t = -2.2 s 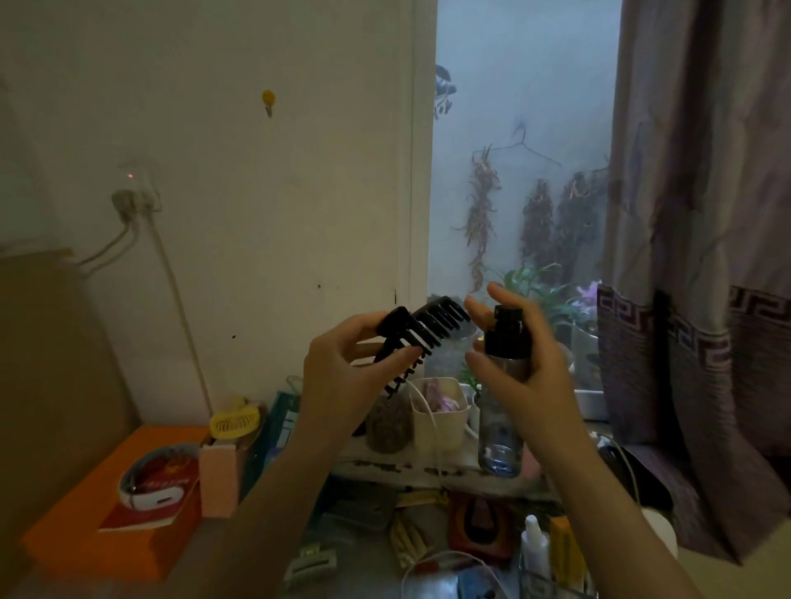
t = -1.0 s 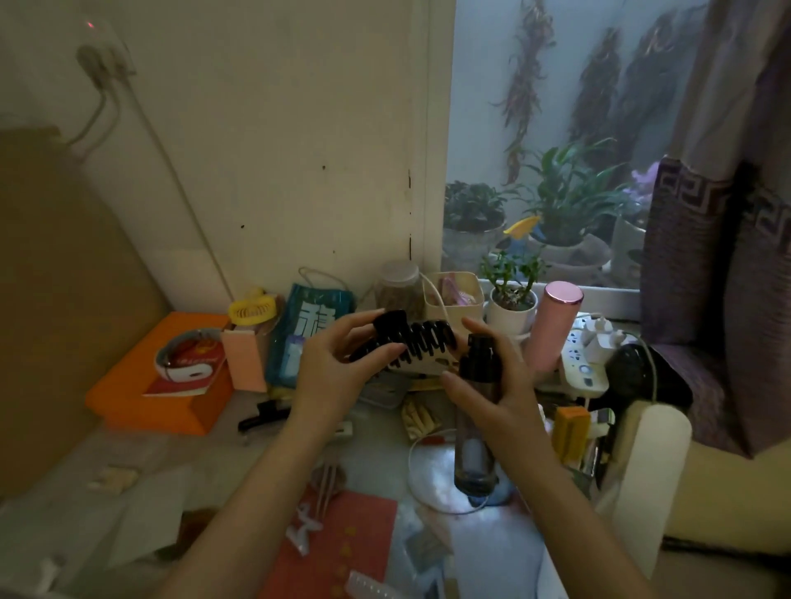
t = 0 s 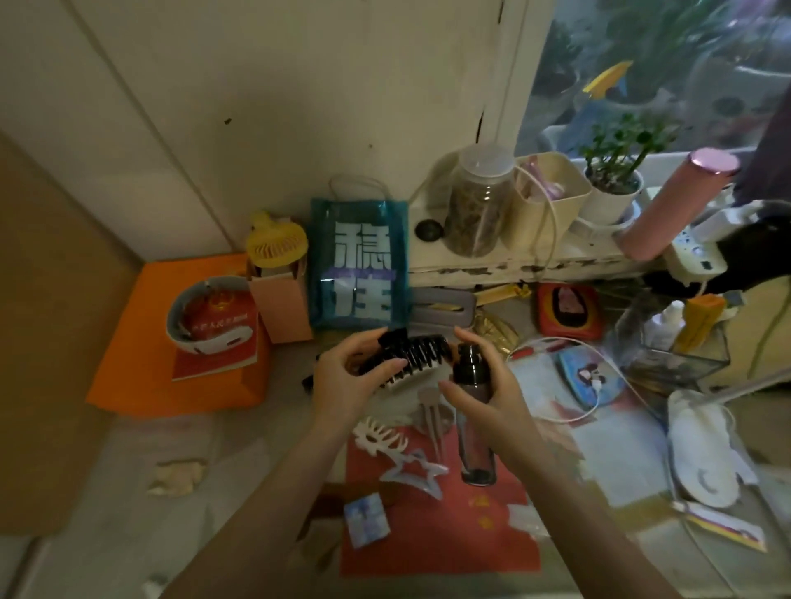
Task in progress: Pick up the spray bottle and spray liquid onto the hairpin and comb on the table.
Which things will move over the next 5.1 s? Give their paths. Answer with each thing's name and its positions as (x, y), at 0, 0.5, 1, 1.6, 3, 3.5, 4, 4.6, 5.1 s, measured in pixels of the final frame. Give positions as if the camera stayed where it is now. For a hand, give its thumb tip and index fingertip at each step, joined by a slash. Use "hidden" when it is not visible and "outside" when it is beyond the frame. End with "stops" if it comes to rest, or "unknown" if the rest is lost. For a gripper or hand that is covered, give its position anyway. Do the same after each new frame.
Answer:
clear spray bottle with black pump: (475, 416) (382, 433) (333, 450) (317, 462) (326, 472) (427, 455) (500, 439) (511, 437) (516, 409)
black toothed claw clip: (405, 353) (330, 389) (313, 404) (303, 424) (297, 432) (285, 434) stops
dusty pink long-pronged hair clip: (431, 414) (431, 414) (431, 414) (431, 414) (431, 414) (431, 414) (431, 414) (432, 416) (439, 363)
left hand: (403, 359)/(391, 330) (322, 392)/(312, 366) (298, 401)/(296, 379) (285, 421)/(286, 398) (294, 410)/(294, 389) (392, 410)/(384, 385) (429, 396)/(410, 379) (427, 391)/(419, 389) (426, 340)/(424, 344)
right hand: (441, 383)/(449, 333) (352, 408)/(358, 360) (315, 422)/(334, 384) (305, 437)/(325, 402) (317, 442)/(340, 404) (411, 422)/(434, 387) (476, 417)/(481, 377) (486, 416)/(491, 378) (490, 382)/(500, 346)

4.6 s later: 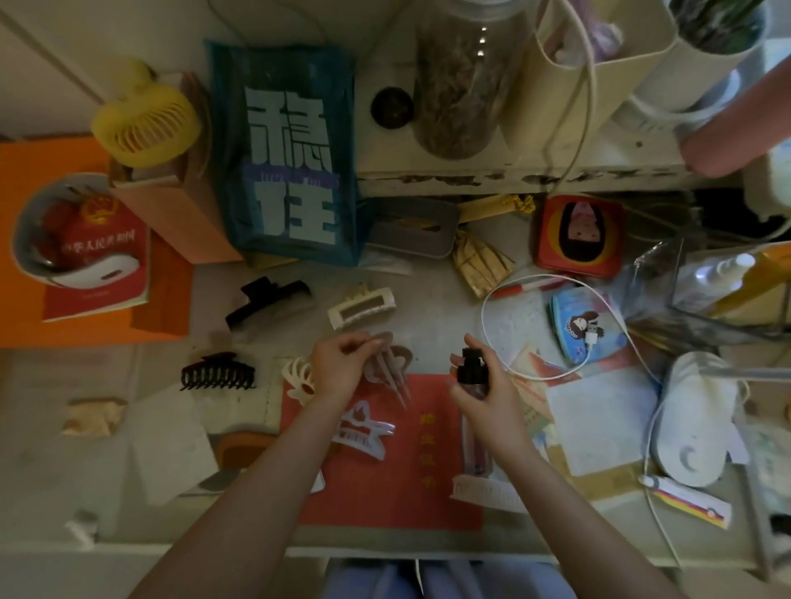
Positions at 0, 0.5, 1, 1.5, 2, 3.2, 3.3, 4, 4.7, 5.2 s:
clear spray bottle with black pump: (475, 414) (483, 397) (507, 410) hidden hidden hidden hidden hidden hidden outside
dusty pink long-pronged hair clip: (388, 366) (389, 323) (357, 245) hidden hidden hidden hidden hidden hidden hidden
left hand: (381, 340)/(373, 335) (371, 291)/(368, 298) (307, 178)/(294, 201) unknown
right hand: (449, 383)/(463, 336) (454, 358)/(478, 306) (462, 344)/(516, 261) unknown

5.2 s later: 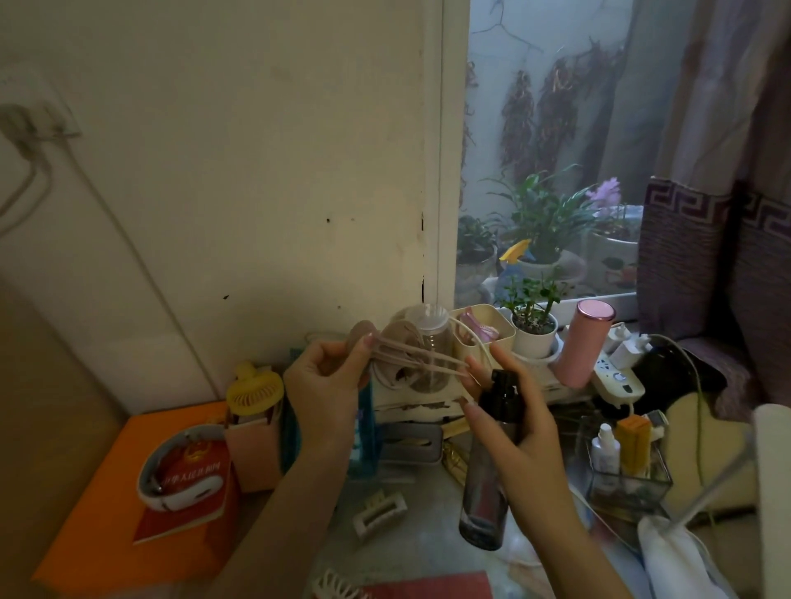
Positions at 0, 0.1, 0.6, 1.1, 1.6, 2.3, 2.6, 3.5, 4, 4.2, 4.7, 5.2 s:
clear spray bottle with black pump: (492, 459) (492, 466) (497, 513) (494, 556) (489, 568) (486, 562) (490, 560) outside outside outside outside (715, 583)
dusty pink long-pronged hair clip: (399, 354) (403, 365) (417, 445) (427, 511) (430, 537) stops
translucent triangular claw clip: hidden hidden outside outside outside outside outside outside outside outside outside (518, 511)
left hand: (368, 338)/(363, 348) (373, 351)/(366, 365) (396, 442)/(382, 444) (412, 508)/(400, 496) (416, 540)/(407, 527) (407, 537)/(399, 526) (405, 534)/(397, 522) outside outside outside outside (459, 471)/(471, 454)
right hand: (459, 405)/(482, 348) (463, 416)/(482, 357) (469, 476)/(478, 423) (466, 521)/(472, 478) (464, 541)/(468, 502) (461, 538)/(462, 501) (463, 537)/(466, 497) outside/(546, 573) outside outside outside (655, 504)/(677, 419)

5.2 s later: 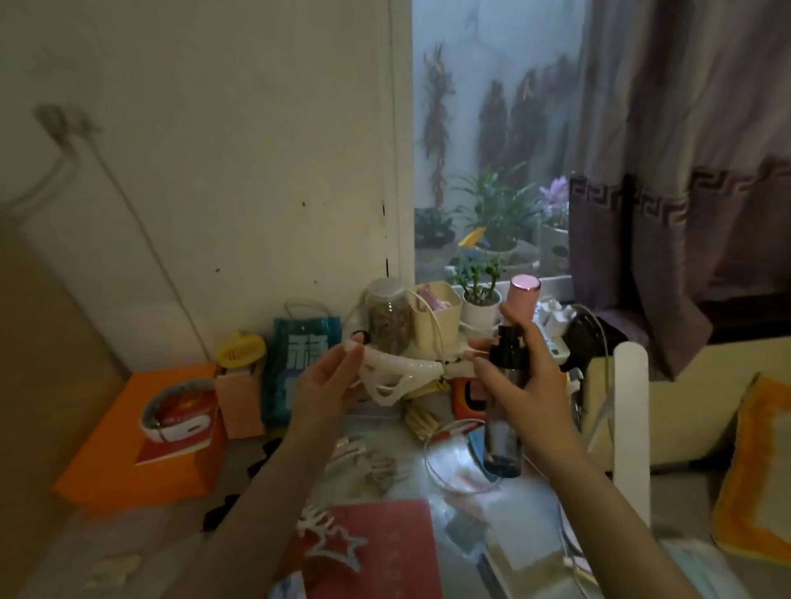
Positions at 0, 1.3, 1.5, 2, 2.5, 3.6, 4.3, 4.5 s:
clear spray bottle with black pump: (506, 403) (502, 274) (505, 294) (490, 314) (473, 361) (483, 465) (462, 507) (457, 510)
translucent triangular claw clip: (398, 374) (346, 227) (353, 229) (362, 253) (376, 276) (417, 419) (415, 498) (413, 505)
left hand: (360, 349)/(370, 339) (299, 160)/(332, 155) (304, 163)/(335, 161) (318, 187)/(340, 186) (331, 219)/(349, 214) (388, 393)/(389, 390) (393, 475)/(386, 474) (392, 477)/(386, 478)
right hand: (477, 359)/(496, 306) (458, 214)/(485, 167) (463, 238)/(488, 199) (453, 266)/(485, 190) (443, 317)/(464, 245) (459, 425)/(480, 386) (441, 480)/(456, 454) (437, 486)/(451, 461)

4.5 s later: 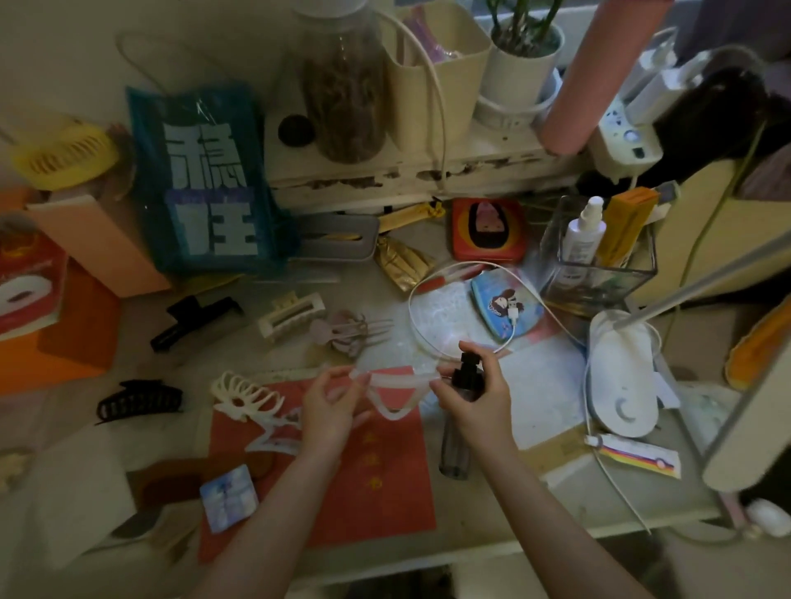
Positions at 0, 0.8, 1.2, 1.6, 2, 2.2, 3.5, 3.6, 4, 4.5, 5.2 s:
clear spray bottle with black pump: (461, 416) (444, 399) (455, 404) (451, 432) (413, 471) (405, 483) (404, 503) (403, 496) (445, 485) hidden hidden
pale blue star-shaped hair clip: (276, 433) (276, 433) (276, 433) (276, 433) (292, 436) (292, 438) (310, 413) (314, 405) (309, 390) hidden hidden
left hand: (366, 370)/(357, 368) (367, 362)/(359, 366) (371, 369)/(357, 366) (344, 389)/(330, 377) (293, 428)/(277, 403) (293, 429)/(286, 409) (289, 365)/(297, 377) (292, 357)/(301, 367) (297, 350)/(297, 329) unknown
right hand: (433, 383)/(455, 348) (421, 369)/(441, 339) (428, 369)/(449, 340) (414, 394)/(437, 355) (382, 431)/(394, 391) (369, 441)/(384, 399) (351, 434)/(395, 355) (347, 420)/(400, 337) (343, 349)/(458, 208) unknown

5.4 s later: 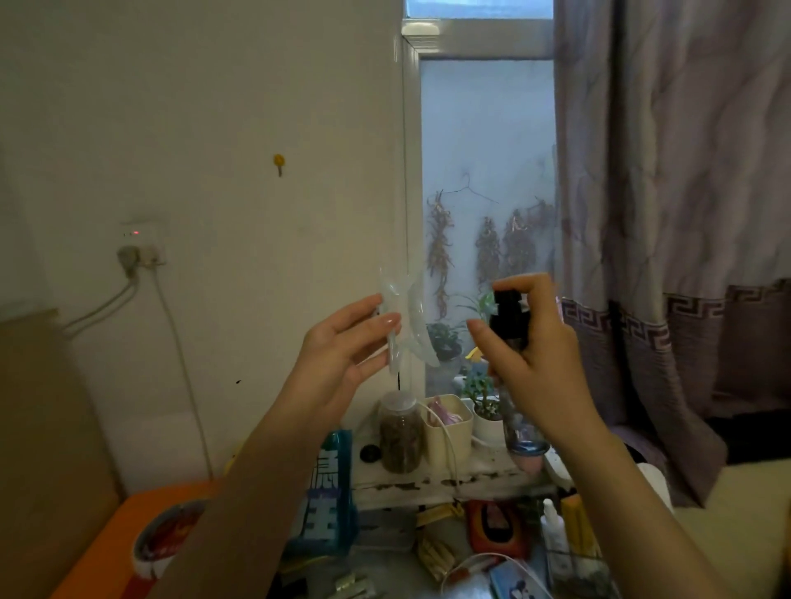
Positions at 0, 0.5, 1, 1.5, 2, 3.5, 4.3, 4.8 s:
clear spray bottle with black pump: (519, 373) (527, 385) (520, 400) (499, 454) (491, 505) outside outside outside
pale blue star-shaped hair clip: (407, 321) (404, 325) (408, 335) (427, 387) (432, 439) outside outside outside
left hand: (392, 322)/(389, 297) (388, 325)/(386, 299) (390, 336)/(389, 308) (402, 393)/(406, 371) (433, 445)/(415, 403) outside outside outside
right hand: (471, 319)/(494, 295) (488, 328)/(512, 305) (482, 346)/(508, 315) (456, 414)/(484, 343) (445, 469)/(470, 400) outside outside outside

